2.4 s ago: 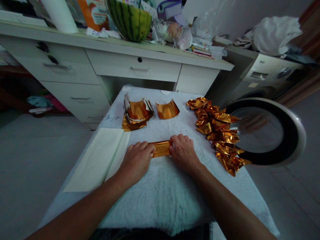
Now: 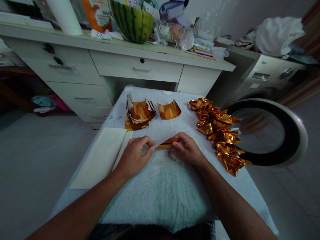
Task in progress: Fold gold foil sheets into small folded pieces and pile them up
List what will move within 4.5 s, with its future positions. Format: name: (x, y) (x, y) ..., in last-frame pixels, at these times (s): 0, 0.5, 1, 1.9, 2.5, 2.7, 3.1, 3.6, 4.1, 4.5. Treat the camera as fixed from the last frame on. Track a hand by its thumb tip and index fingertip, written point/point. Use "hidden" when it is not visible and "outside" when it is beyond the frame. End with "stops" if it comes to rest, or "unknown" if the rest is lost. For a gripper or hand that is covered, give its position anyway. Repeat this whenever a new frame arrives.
gold foil sheet with white backing: (163, 143) (164, 151) (164, 152) (165, 154) (157, 151) (154, 148) (161, 144) (160, 150) (163, 152) (164, 153)
left hand: (151, 148)/(152, 149) (153, 143)/(150, 138) (151, 150)/(151, 135) (159, 154)/(164, 151) (158, 148)/(158, 153) (153, 144)/(157, 146) (154, 142)/(156, 137) (151, 145)/(148, 135) (156, 153)/(163, 150) (163, 172)/(166, 154)
right hand: (172, 142)/(173, 143) (172, 142)/(175, 143) (171, 146)/(171, 134) (168, 146)/(171, 145) (168, 159)/(158, 149) (175, 139)/(173, 142) (174, 141)/(177, 142) (170, 145)/(174, 139) (171, 149)/(168, 150) (179, 155)/(168, 149)

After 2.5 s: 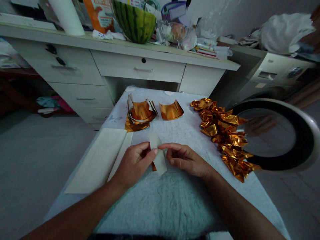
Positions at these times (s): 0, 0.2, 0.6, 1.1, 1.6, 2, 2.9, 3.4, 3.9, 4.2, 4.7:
gold foil sheet with white backing: (158, 154) (155, 150) (163, 147) (161, 152) (164, 155) (165, 155) (164, 152) stops
left hand: (159, 150)/(159, 155) (154, 146)/(158, 148) (155, 143)/(157, 139) (152, 147)/(149, 136) (157, 155)/(164, 153) (165, 177)/(167, 157) (159, 157)/(160, 161) (157, 153)/(158, 154) (156, 154)/(157, 154) (156, 153)/(157, 153) (155, 152)/(156, 142)
right hand: (169, 163)/(159, 151) (177, 141)/(176, 145) (176, 143)/(179, 144) (172, 147)/(176, 141) (172, 151)/(170, 153) (181, 158)/(170, 152) (172, 155)/(170, 158) (172, 153)/(174, 151) (172, 153)/(173, 148) (171, 151)/(173, 149) (172, 151)/(173, 146)

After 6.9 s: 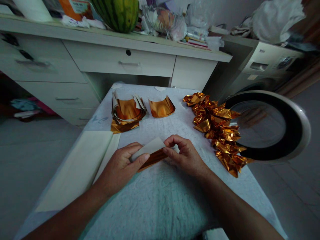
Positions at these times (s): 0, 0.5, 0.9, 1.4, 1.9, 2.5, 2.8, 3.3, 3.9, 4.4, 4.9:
left hand: (149, 153)/(145, 161) (149, 154)/(147, 141) (143, 152)/(140, 131) (157, 164)/(163, 158) (155, 164)/(164, 159) (154, 163)/(165, 158) (154, 164)/(164, 158) (154, 163)/(164, 158) (155, 163)/(164, 159) (154, 164)/(163, 159) (151, 172)/(160, 163)
right hand: (164, 149)/(165, 150) (162, 146)/(164, 148) (164, 148)/(163, 142) (164, 148)/(162, 148) (165, 151)/(164, 145) (168, 151)/(165, 143) (166, 150)/(164, 143) (167, 149)/(164, 142) (169, 145)/(163, 139) (163, 152)/(161, 154) (162, 152)/(161, 155)

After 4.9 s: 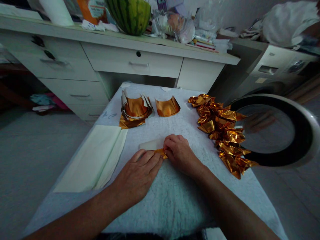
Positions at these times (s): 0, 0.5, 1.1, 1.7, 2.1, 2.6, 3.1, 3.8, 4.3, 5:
left hand: (155, 167)/(163, 159) (152, 172)/(155, 164) (149, 175)/(154, 164) (150, 175)/(152, 165) (150, 174)/(154, 165) (152, 174)/(156, 161) (144, 179)/(147, 167) (154, 163)/(154, 160) (155, 158)/(155, 156) (149, 142)/(153, 142)
right hand: (166, 149)/(165, 152) (165, 151)/(166, 152) (152, 155)/(163, 150) (166, 155)/(166, 152) (172, 153)/(166, 152) (157, 154)/(164, 151) (160, 156)/(165, 150) (172, 153)/(172, 146) (170, 153)/(166, 153) (172, 150)/(167, 150)

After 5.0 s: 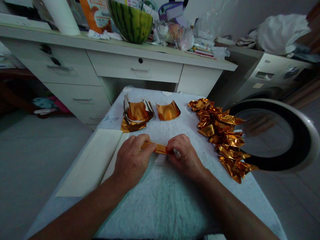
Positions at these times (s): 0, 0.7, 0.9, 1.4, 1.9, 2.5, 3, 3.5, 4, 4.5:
left hand: (150, 146)/(154, 146) (157, 151)/(166, 142) (156, 158)/(162, 152) (160, 161)/(162, 160) (161, 155)/(161, 159) stops
right hand: (172, 154)/(168, 154) (171, 152)/(166, 155) (168, 160)/(163, 163) (166, 160)/(166, 160) (168, 158)/(169, 160) (168, 157)/(170, 160) stops

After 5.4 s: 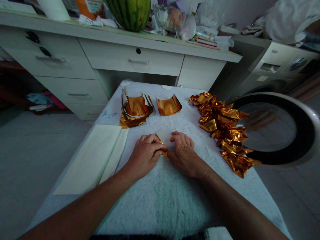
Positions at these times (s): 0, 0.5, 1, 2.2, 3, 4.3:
gold foil sheet with white backing: (164, 144) (164, 144) (164, 144) (163, 144) (163, 143) (166, 155)
left hand: (161, 150)/(168, 151) (161, 151)/(168, 151) (160, 151)/(168, 150) (157, 150)/(153, 138) (163, 152)/(149, 119) (162, 153)/(164, 152)
right hand: (170, 151)/(170, 142) (168, 153)/(168, 133) (174, 156)/(166, 133) (167, 154)/(168, 133) (161, 142)/(164, 138) (167, 141)/(160, 136)

